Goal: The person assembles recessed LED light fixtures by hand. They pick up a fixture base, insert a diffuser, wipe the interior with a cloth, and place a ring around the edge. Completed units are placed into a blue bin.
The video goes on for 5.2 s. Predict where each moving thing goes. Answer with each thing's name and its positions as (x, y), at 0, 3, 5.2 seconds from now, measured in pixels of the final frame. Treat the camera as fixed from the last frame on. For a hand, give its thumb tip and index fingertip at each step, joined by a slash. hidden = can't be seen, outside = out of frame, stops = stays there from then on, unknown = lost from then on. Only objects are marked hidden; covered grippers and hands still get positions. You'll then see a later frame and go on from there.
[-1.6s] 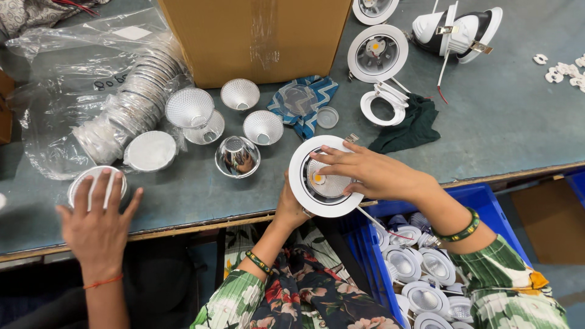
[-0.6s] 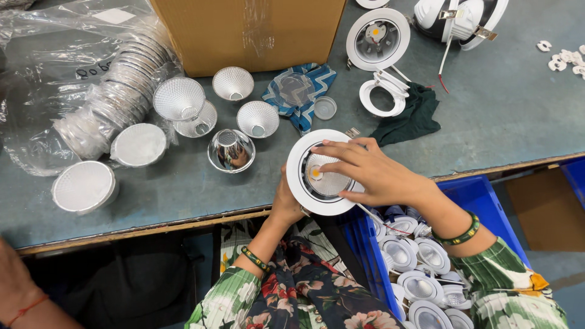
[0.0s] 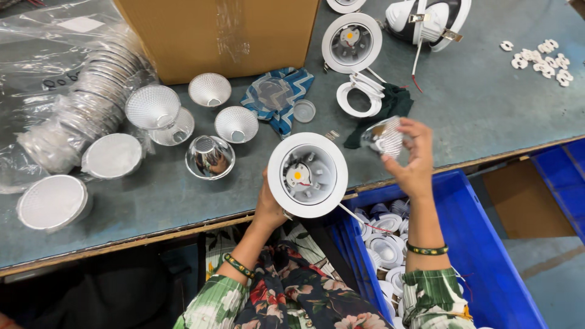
white round LED fixture: (307, 175) (326, 148) (315, 128)
faceted silver reflector cup: (385, 138) (362, 130) hidden
left hand: (307, 199)/(278, 162) (325, 189)/(303, 146) (309, 159)/(290, 135)
right hand: (377, 157)/(394, 127) (350, 142)/(353, 140) unknown

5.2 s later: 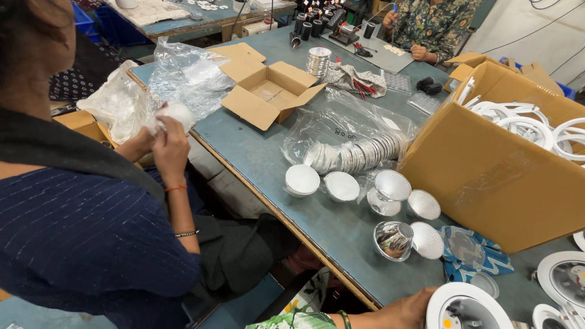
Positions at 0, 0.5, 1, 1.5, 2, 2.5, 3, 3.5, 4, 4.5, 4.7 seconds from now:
white round LED fixture: (469, 313) (469, 318) (469, 320) outside outside outside outside outside outside stops
left hand: outside/(439, 293) outside/(437, 294) outside/(436, 296) outside/(425, 312) outside/(409, 304) stops

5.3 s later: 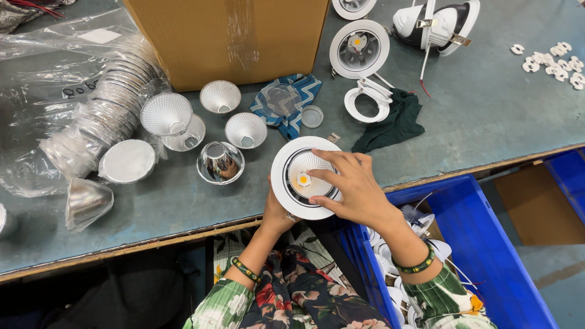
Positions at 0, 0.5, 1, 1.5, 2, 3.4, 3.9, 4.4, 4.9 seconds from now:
white round LED fixture: (310, 178) (312, 180) (312, 181) (311, 181) (308, 183) (291, 175) stops
faceted silver reflector cup: (311, 175) (313, 178) (314, 179) (315, 178) (308, 180) (292, 173) stops
white plastic ring: hidden hidden hidden hidden hidden (373, 173) (366, 173) (360, 167) (370, 163)
left hand: (314, 204)/(286, 170) (315, 205)/(285, 170) (315, 207)/(287, 170) (316, 208)/(287, 170) (309, 208)/(283, 174) (294, 203)/(285, 180) stops
right hand: (313, 203)/(309, 175) (313, 206)/(312, 177) (313, 208)/(313, 174) (316, 207)/(317, 171) (368, 133)/(368, 129) (374, 196)/(375, 187) (342, 186)/(353, 180) (391, 173)/(379, 166) (348, 169)/(383, 145)

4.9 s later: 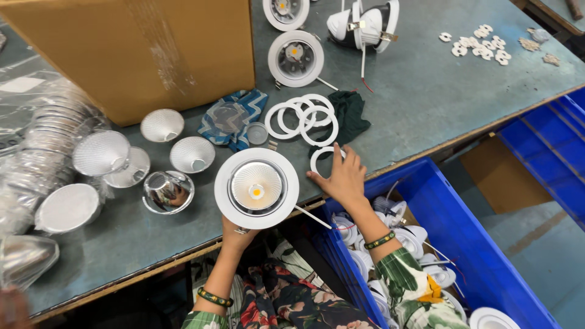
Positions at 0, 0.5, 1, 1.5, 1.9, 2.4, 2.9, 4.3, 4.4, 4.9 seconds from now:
white round LED fixture: (257, 188) (262, 185) (274, 186) stops
faceted silver reflector cup: (256, 186) (261, 181) (275, 184) (274, 181) (273, 183) (272, 183) (266, 184) stops
white plastic ring: (329, 164) (377, 145) (269, 195) (336, 152) (326, 170) (320, 171) stops
left hand: (267, 216)/(252, 196) (272, 214)/(255, 193) (280, 210)/(248, 184) (281, 209)/(251, 180) (278, 209)/(252, 183) stops
right hand: (311, 174)/(339, 145) (402, 145)/(360, 130) (259, 221)/(268, 169) (326, 166)/(337, 137) (314, 184)/(321, 156) (297, 194)/(304, 164) (267, 216)/(271, 167) (254, 211)/(266, 167) (255, 211)/(267, 166) (267, 213)/(274, 165)

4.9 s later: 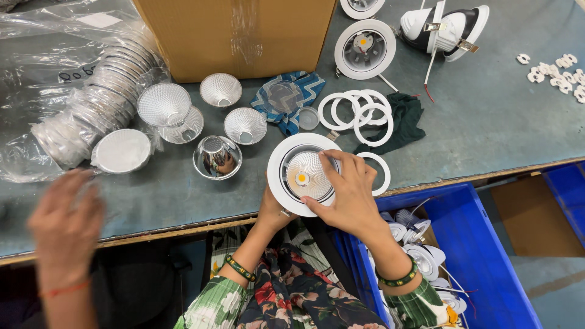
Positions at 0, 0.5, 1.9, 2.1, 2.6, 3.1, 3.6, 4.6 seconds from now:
white plastic ring: (369, 174) (369, 174) (369, 174) (369, 174) (369, 174) (369, 174) (366, 174) (305, 169)
left hand: (309, 201)/(290, 170) (307, 200)/(289, 170) (307, 201)/(289, 170) (307, 200)/(289, 169) (308, 200)/(287, 168) (307, 201)/(289, 170) (301, 205)/(292, 183) (307, 198)/(291, 168)
right hand: (304, 202)/(321, 157) (301, 198)/(318, 159) (305, 199)/(315, 162) (304, 198)/(315, 163) (306, 200)/(316, 163) (305, 200)/(316, 163) (356, 182)/(377, 156) (289, 197)/(303, 138)

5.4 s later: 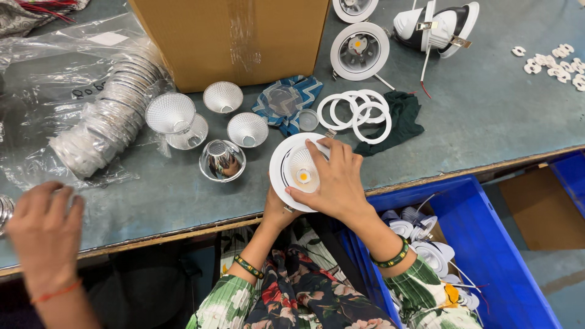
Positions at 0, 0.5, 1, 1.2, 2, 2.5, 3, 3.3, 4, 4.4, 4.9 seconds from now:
white round LED fixture: (307, 173) (308, 173) (310, 172) (310, 173) (311, 174) (312, 173) (328, 193) (333, 210) (322, 164) (319, 168) (333, 183)
faceted silver reflector cup: (309, 170) (309, 170) (311, 170) (313, 170) (313, 170) (313, 170) (329, 192) (338, 214) (323, 161) (320, 166) (337, 182)
white plastic ring: (311, 169) (311, 169) (312, 170) (313, 169) (312, 171) (314, 170) (329, 192) (338, 214) (323, 161) (320, 166) (337, 182)
left hand: (311, 198)/(292, 169) (313, 200)/(291, 169) (316, 199)/(293, 166) (317, 200)/(291, 167) (312, 198)/(295, 169) (314, 199)/(293, 169) (320, 206)/(300, 174) (322, 213)/(312, 193) (318, 195)/(288, 154) (321, 199)/(296, 156) (327, 204)/(310, 156)
right hand: (291, 193)/(310, 142) (292, 194)/(298, 145) (297, 205)/(302, 159) (304, 204)/(306, 168) (278, 178)/(299, 130) (283, 168)/(316, 102) (359, 175)/(365, 141) (364, 185)/(350, 171) (337, 134)/(337, 129) (351, 173)/(353, 167) (369, 167)/(374, 150)

